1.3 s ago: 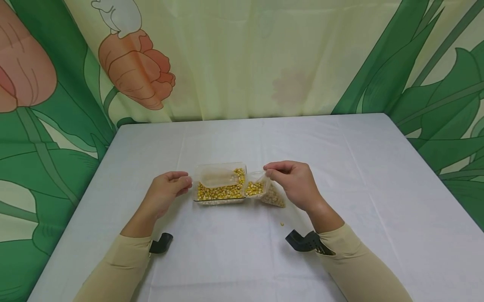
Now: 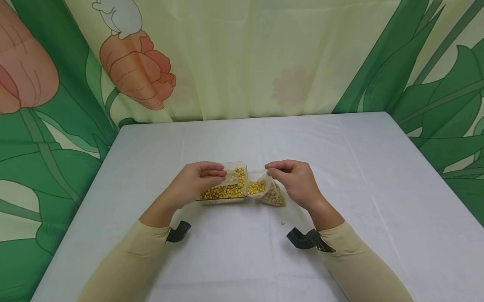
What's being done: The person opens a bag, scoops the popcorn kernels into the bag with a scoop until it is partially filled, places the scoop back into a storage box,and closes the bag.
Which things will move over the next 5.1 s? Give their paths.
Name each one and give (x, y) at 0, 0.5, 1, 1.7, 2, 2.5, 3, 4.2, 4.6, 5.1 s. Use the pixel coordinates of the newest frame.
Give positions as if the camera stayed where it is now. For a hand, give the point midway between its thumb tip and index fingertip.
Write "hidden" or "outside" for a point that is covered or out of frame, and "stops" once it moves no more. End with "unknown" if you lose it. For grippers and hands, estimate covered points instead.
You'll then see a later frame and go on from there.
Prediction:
small translucent bag of popcorn kernels: (265, 190) (264, 189) (262, 189) (260, 186) (263, 185) (263, 178) (263, 182) stops
left hand: (226, 174) (253, 171) (254, 172) (253, 166) (252, 164) (249, 160) (249, 163) (250, 169) (256, 169) (255, 168)
right hand: (270, 170) (269, 170) (270, 176) (266, 186) (272, 181) (280, 172) (284, 167) (282, 170) (282, 170) (287, 169)

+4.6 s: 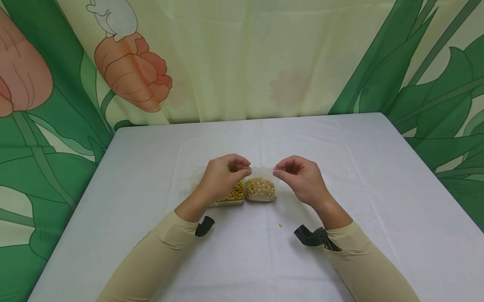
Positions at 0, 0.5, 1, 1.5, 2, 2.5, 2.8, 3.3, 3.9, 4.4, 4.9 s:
right hand: (279, 171) (284, 170) (277, 171) (266, 173) (266, 173) (273, 173) (278, 172) (284, 170) (284, 165) (280, 165) unknown

